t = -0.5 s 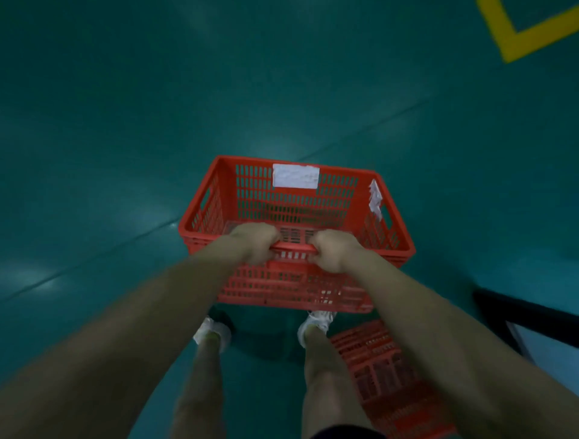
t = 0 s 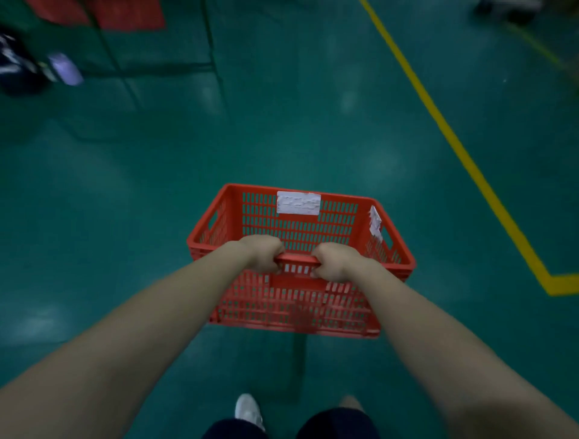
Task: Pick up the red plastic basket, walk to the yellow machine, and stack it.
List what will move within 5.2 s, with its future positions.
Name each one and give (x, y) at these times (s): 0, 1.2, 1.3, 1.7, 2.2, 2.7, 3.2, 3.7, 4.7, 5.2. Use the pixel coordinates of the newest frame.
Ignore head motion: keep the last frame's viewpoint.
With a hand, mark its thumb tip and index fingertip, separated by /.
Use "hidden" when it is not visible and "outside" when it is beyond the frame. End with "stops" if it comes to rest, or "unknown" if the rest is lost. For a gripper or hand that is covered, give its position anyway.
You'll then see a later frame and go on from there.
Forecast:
red plastic basket with white labels: (300, 257) (39, 42) outside outside outside outside outside outside outside outside
left hand: (280, 272)/(277, 266) (25, 54)/(16, 54) outside outside outside outside outside outside outside outside
right hand: (311, 275)/(313, 269) (53, 41)/(50, 37) (18, 33)/(16, 29) outside outside outside outside outside outside outside

